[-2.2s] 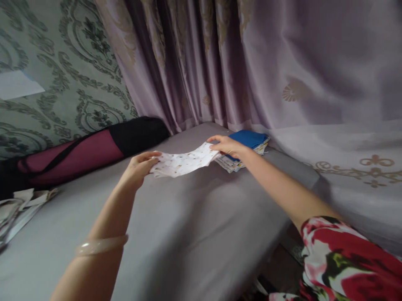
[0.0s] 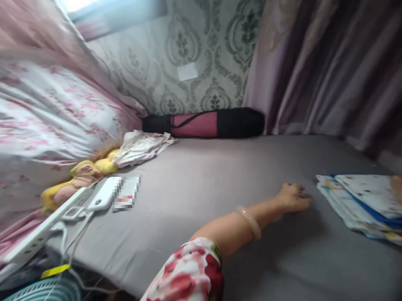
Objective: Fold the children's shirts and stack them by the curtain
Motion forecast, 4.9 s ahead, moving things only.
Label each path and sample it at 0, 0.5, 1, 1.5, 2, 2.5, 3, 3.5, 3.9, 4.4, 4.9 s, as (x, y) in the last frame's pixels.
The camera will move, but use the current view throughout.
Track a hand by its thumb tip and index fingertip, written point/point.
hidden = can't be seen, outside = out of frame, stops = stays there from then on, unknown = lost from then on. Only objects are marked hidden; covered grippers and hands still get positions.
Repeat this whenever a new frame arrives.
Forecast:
cream printed button-up children's shirt: (142, 145) (142, 145) (142, 145) (144, 144) (146, 142) (173, 138) (211, 138) (213, 156) (226, 168) (229, 175) (231, 176)

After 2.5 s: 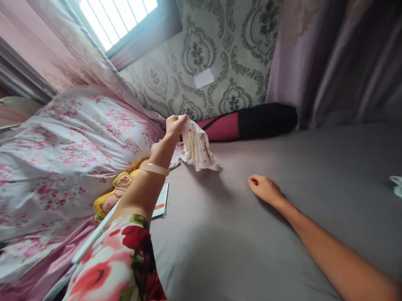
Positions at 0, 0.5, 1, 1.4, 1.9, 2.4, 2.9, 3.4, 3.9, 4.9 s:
cream printed button-up children's shirt: (198, 146) (242, 143) (247, 163) (264, 175) (267, 182) (269, 183) (268, 183) (263, 181) (249, 177) (254, 181)
left hand: (187, 116)/(185, 120) (237, 107)/(232, 94) (223, 127)/(220, 124) (234, 155)/(229, 160) (234, 156)/(238, 170) (243, 170)/(241, 170) (243, 165)/(243, 163) (239, 158)/(234, 168) (219, 151)/(216, 157) (216, 144)/(214, 146)
right hand: (250, 180)/(248, 183) (247, 165)/(253, 160) (281, 151)/(277, 148) (284, 153)/(282, 153) (289, 161)/(290, 163) (288, 164)/(290, 166) (286, 161)/(287, 161) (284, 158)/(286, 162) (284, 157)/(283, 157) (305, 136)/(302, 137)

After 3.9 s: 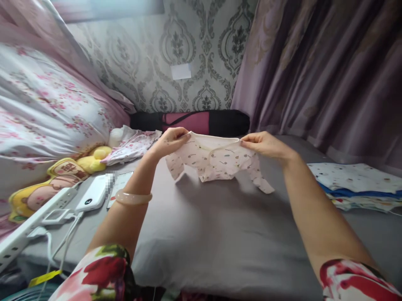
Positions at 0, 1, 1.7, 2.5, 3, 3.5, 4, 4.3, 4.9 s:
cream printed button-up children's shirt: (215, 159) (218, 160) (222, 156) (217, 148) (212, 159) (213, 206) (212, 189) (210, 178) (210, 177)
left hand: (194, 136)/(190, 142) (193, 129)/(190, 132) (196, 127)/(194, 131) (194, 116)/(192, 120) (169, 111)/(168, 110) (195, 165)/(193, 169) (196, 156)/(193, 158) (197, 149)/(194, 151) (198, 148)/(196, 150)
right hand: (239, 144)/(239, 145) (252, 129)/(250, 132) (249, 126)/(248, 131) (250, 117)/(248, 120) (273, 116)/(269, 118) (232, 166)/(234, 168) (228, 158)/(231, 159) (226, 152)/(229, 153) (222, 149)/(222, 150)

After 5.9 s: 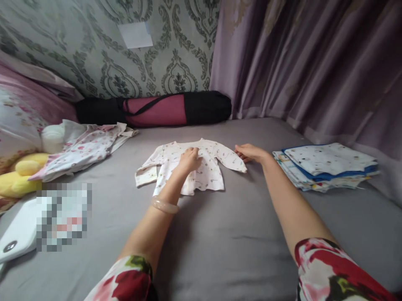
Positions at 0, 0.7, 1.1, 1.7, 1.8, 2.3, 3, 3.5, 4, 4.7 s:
left hand: (200, 158)/(199, 153) (220, 165)/(216, 158) (220, 166)/(216, 159) (221, 166)/(219, 158) (221, 166)/(219, 158) (221, 166)/(220, 158) (219, 168)/(218, 159) (203, 160)/(202, 157) (178, 150)/(181, 152) (178, 159)/(177, 159)
right hand: (231, 146)/(233, 154) (247, 148)/(248, 148) (251, 155)/(247, 145) (246, 151)/(240, 147) (229, 150)/(225, 145) (217, 150)/(219, 146) (247, 157)/(250, 152) (252, 152)/(252, 153) (217, 148)/(219, 142) (193, 148)/(199, 141)

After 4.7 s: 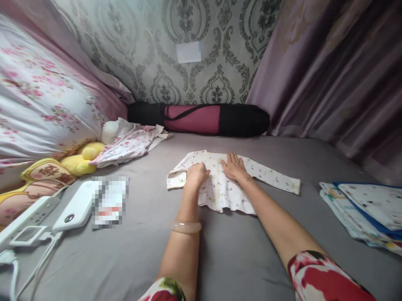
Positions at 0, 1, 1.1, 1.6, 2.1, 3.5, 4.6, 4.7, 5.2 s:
left hand: (208, 170)/(206, 168) (185, 158)/(185, 158) (182, 157)/(183, 156) (186, 153)/(187, 155) (193, 154)/(191, 155) (157, 156)/(158, 157) (154, 165)/(147, 165) (159, 168)/(151, 165) (193, 185)/(193, 177)
right hand: (223, 160)/(229, 154) (190, 160)/(193, 154) (191, 160)/(193, 154) (193, 159)/(193, 153) (195, 159)/(194, 152) (191, 160)/(192, 153) (202, 147)/(194, 150) (211, 144)/(199, 146) (237, 178)/(234, 169)

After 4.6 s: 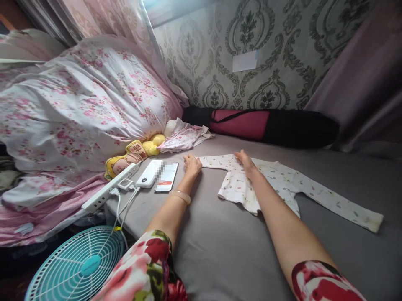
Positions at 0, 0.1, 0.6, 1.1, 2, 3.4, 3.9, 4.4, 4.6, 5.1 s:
cream printed button-up children's shirt: (258, 183) (258, 183) (258, 183) (260, 187) (260, 186) (253, 185) (250, 186) (259, 188) (257, 187) (254, 188)
left hand: (198, 158)/(193, 157) (202, 161)/(196, 158) (230, 183)/(231, 177) (225, 189)/(217, 196) (219, 190)/(216, 189) (286, 198)/(285, 189) (304, 217)/(302, 200) (288, 169)/(296, 170) (290, 171)/(294, 172) (289, 168)/(289, 166)
right hand: (244, 150)/(234, 152) (254, 149)/(240, 149) (280, 189)/(277, 180) (292, 218)/(300, 226) (306, 223)/(305, 223) (372, 190)/(368, 192) (370, 198)/(363, 200) unknown

